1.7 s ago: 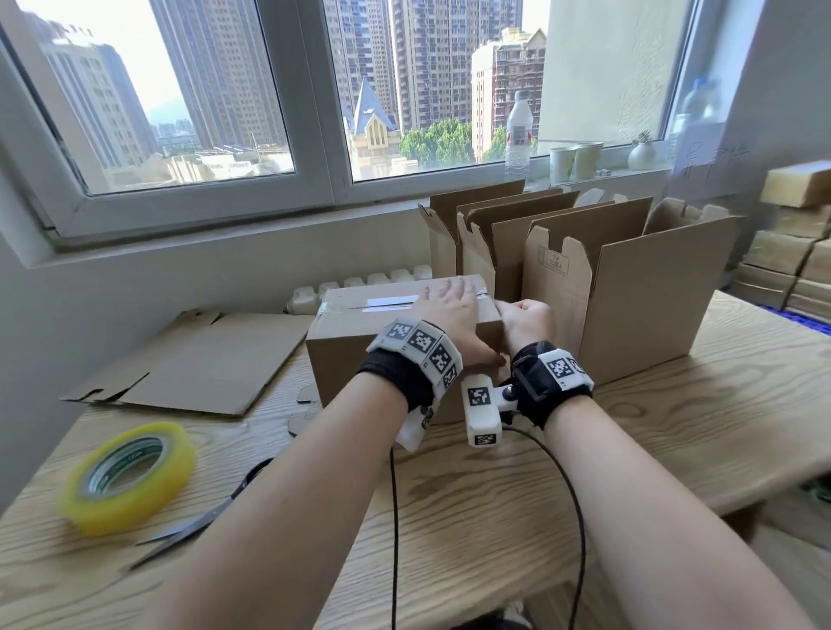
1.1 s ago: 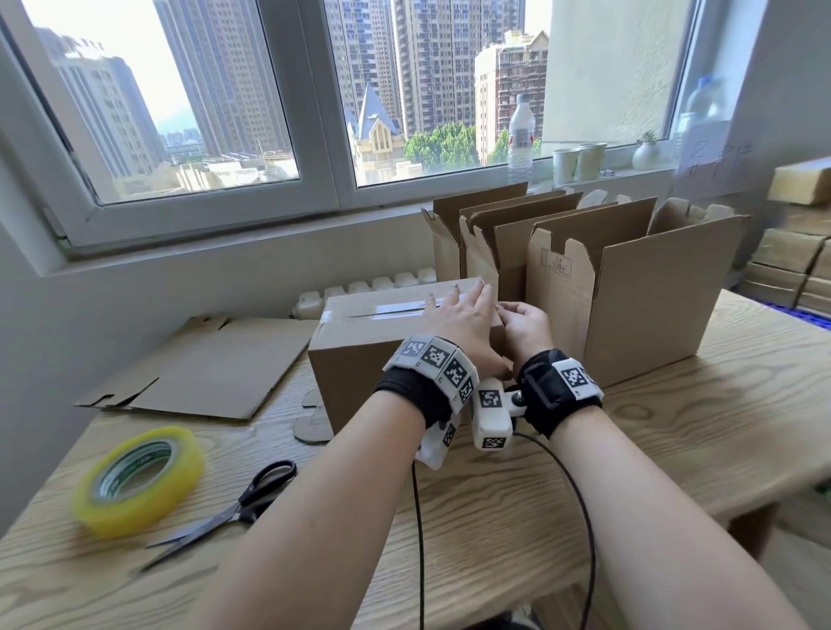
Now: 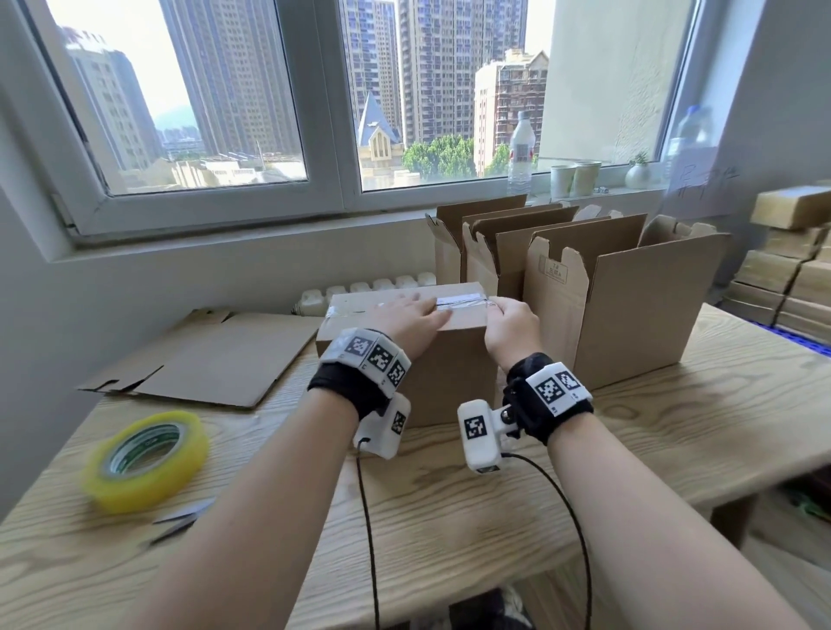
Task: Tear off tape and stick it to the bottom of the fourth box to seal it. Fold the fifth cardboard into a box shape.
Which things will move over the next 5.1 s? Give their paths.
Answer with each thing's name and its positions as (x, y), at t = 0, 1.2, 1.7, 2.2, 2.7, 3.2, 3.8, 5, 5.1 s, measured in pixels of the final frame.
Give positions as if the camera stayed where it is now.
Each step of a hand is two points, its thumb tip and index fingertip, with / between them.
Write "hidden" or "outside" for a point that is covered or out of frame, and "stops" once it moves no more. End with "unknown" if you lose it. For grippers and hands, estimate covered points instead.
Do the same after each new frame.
brown cardboard box with taped bottom: (422, 353) (380, 271) (374, 307) (395, 321) (382, 297) (381, 289) (395, 277) stops
foldable brown cardboard box: (210, 357) (210, 357) (210, 357) (210, 357) (210, 357) (210, 357) (210, 357) (303, 393) (323, 415)
left hand: (446, 310)/(431, 296) (276, 243)/(276, 248) (316, 360)/(286, 322) (348, 335)/(347, 340) (341, 313)/(333, 323) (310, 310)/(309, 319) (219, 349)/(218, 375) (294, 347)/(290, 371) (315, 355)/(310, 375)
right hand: (494, 302)/(481, 311) (458, 284)/(468, 267) (428, 312)/(459, 321) (444, 360)/(455, 356) (410, 325)/(437, 325) (396, 329)/(424, 327) (260, 374)/(266, 381) (425, 358)/(408, 358) (459, 368)/(445, 366)

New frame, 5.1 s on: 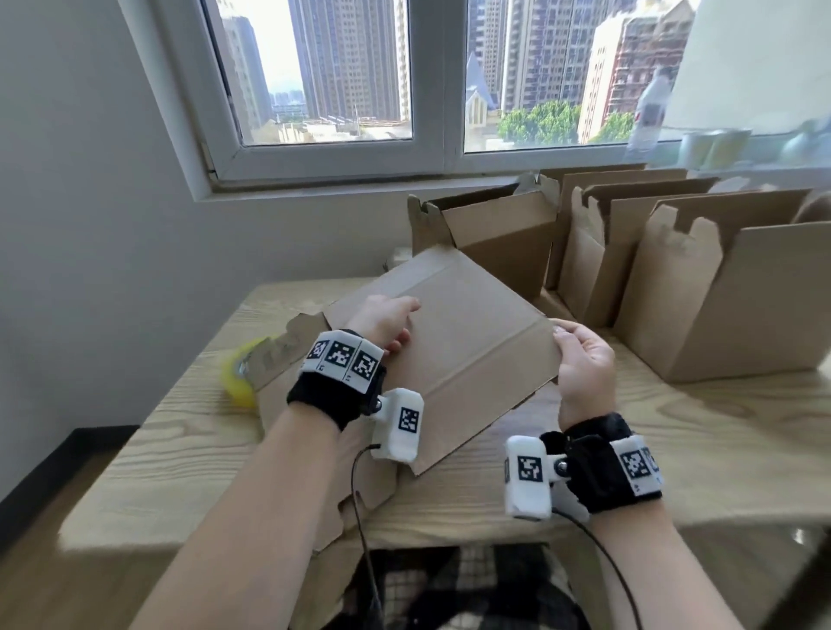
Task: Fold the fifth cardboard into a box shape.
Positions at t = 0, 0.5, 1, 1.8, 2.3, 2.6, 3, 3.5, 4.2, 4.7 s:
foldable brown cardboard box: (415, 357) (422, 359) (433, 316) (486, 338) (450, 330) (454, 322) (440, 317) (437, 284) (448, 280) (431, 300)
left hand: (417, 299)/(410, 318) (426, 312)/(423, 319) (405, 299)/(396, 287) (395, 343)/(359, 344) (384, 334)/(346, 338) (396, 302)/(388, 327) (343, 291)/(384, 317) (358, 268)/(363, 261) (372, 218)/(377, 220) (362, 266)/(337, 253)
right hand: (556, 331)/(543, 326) (553, 335)/(539, 333) (619, 315)/(597, 303) (641, 370)/(628, 365) (554, 343)/(555, 338) (551, 311)/(550, 312) (544, 314)/(524, 292) (545, 307)/(524, 280) (553, 201)/(515, 241) (495, 243)/(524, 202)

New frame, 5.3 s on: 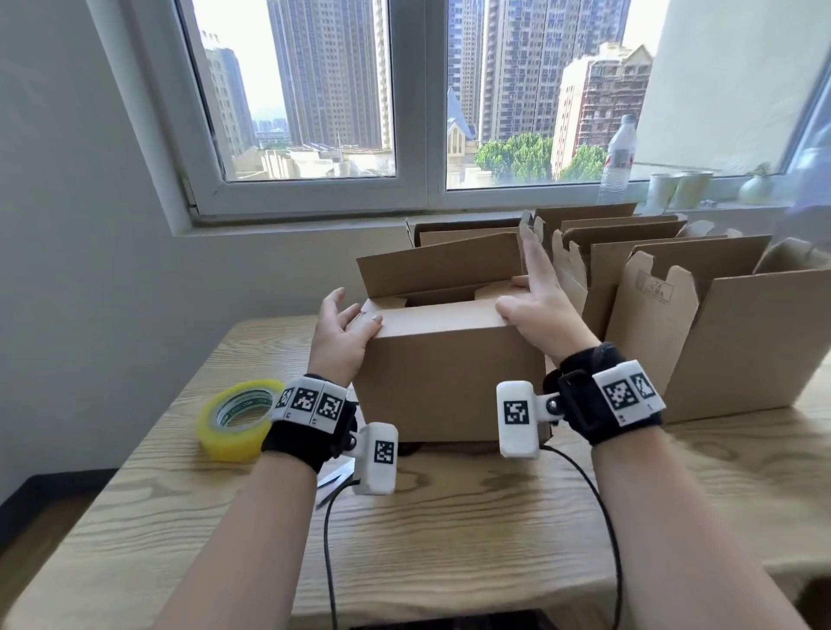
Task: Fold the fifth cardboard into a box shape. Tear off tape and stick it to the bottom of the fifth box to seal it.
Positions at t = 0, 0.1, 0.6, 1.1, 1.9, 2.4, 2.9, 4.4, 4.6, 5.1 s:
foldable brown cardboard box: (444, 353) (451, 363) (453, 370) (440, 369) (450, 360) (457, 315) (483, 366) (455, 346) (451, 341) (477, 317)
black-handled scissors: (338, 478) (338, 478) (338, 478) (338, 478) (338, 478) (338, 478) (379, 468) (287, 413) stops
left hand: (378, 316)/(345, 290) (389, 322)/(351, 289) (394, 317)/(391, 297) (397, 313)/(395, 300) (372, 392)/(385, 394) (357, 325)/(375, 331) (419, 350)/(445, 372) (400, 305)/(392, 292) (392, 287)/(385, 272) (269, 314)/(280, 316)
right hand: (502, 303)/(521, 225) (503, 317)/(520, 237) (507, 318)/(490, 318) (494, 314)/(481, 322) (415, 332)/(448, 323) (423, 338)/(462, 271) (453, 367)/(486, 326) (439, 300)/(437, 308) (428, 286)/(429, 287) (311, 312)/(297, 306)

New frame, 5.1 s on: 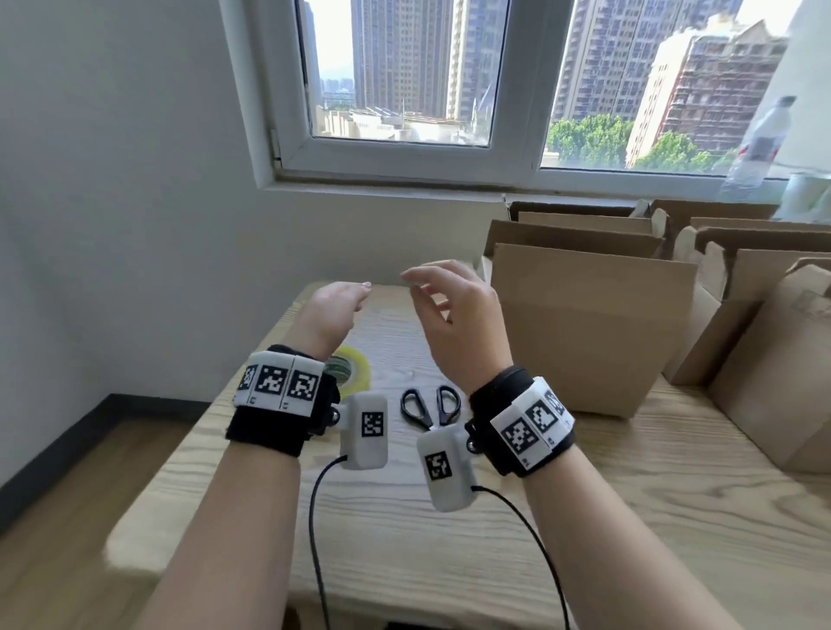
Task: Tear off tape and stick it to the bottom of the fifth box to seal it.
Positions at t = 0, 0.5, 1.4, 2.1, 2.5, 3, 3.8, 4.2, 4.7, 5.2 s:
yellow tape roll: (343, 373) (319, 386) (374, 341) (378, 374) (373, 368) (374, 369) (375, 368) (381, 362) (373, 350) (384, 367)
left hand: (367, 283)/(374, 286) (313, 357)/(314, 366) (342, 302)/(355, 309) (384, 324)/(386, 326) (358, 315)/(365, 332) (362, 310)/(357, 346) (350, 325)/(348, 357) (348, 315)/(356, 341) (355, 309)/(377, 304) (381, 340)/(397, 320)
right hand: (419, 288)/(404, 279) (330, 422)/(324, 396) (423, 332)/(413, 330) (389, 335)/(382, 330) (388, 353)/(377, 330) (389, 346)/(382, 334) (403, 333)/(393, 336) (426, 328)/(409, 328) (405, 324)/(408, 311) (402, 328)/(399, 317)

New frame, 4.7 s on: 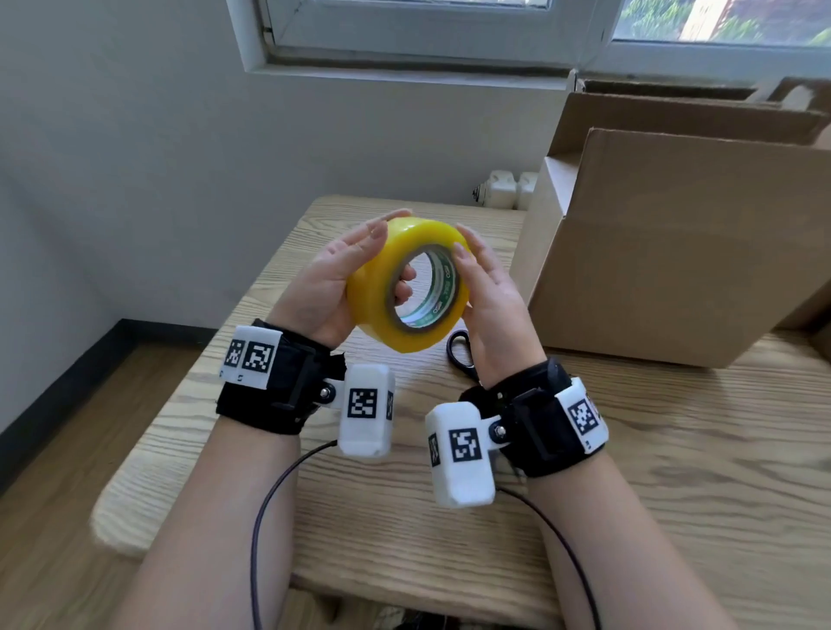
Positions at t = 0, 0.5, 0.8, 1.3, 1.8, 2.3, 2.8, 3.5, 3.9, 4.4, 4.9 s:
yellow tape roll: (410, 284) (424, 307) (420, 304) (418, 305) (422, 301) (432, 303) (432, 305) (421, 298) (416, 296) (431, 286) (436, 312)
left hand: (384, 226)/(411, 220) (418, 271)/(437, 243) (410, 279)/(428, 241) (410, 266)/(423, 245) (405, 268)/(418, 239) (429, 272)/(422, 241) (427, 279)/(427, 244) (424, 274)/(423, 232) (418, 277)/(422, 232) (443, 282)/(414, 219) (421, 251)/(401, 235)
right hand: (450, 249)/(451, 232) (446, 254)/(440, 239) (436, 278)/(436, 239) (441, 278)/(432, 243) (444, 275)/(438, 247) (452, 273)/(441, 258) (450, 268)/(439, 259) (450, 268)/(446, 274) (449, 276)/(443, 283) (448, 255)/(434, 276) (459, 265)/(447, 284)

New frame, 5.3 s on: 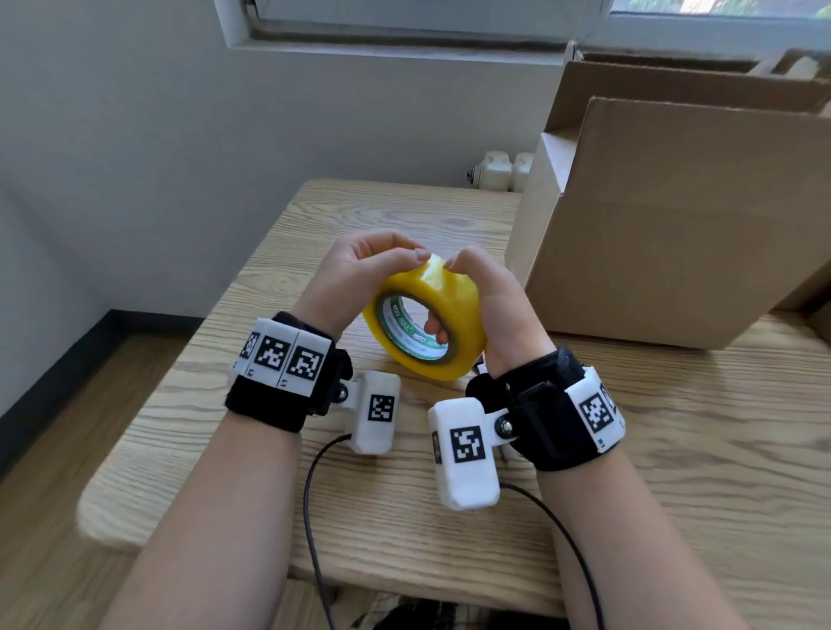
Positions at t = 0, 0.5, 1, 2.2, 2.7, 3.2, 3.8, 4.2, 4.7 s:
yellow tape roll: (425, 318) (418, 323) (418, 326) (423, 304) (405, 299) (416, 283) (418, 284) (410, 282) (425, 293)
left hand: (427, 261)/(428, 262) (428, 248)/(417, 271) (438, 252)/(440, 270) (396, 231)/(412, 236) (374, 230)/(393, 247) (410, 228)/(413, 226) (406, 213)/(415, 233) (384, 210)/(407, 248) (439, 245)/(418, 235)
right hand: (449, 267)/(431, 287) (442, 271)/(432, 286) (435, 264)/(426, 279) (454, 258)/(440, 269) (434, 280)/(405, 277) (436, 266)/(406, 258) (431, 250)/(440, 214) (429, 279)/(415, 226) (439, 256)/(429, 234)

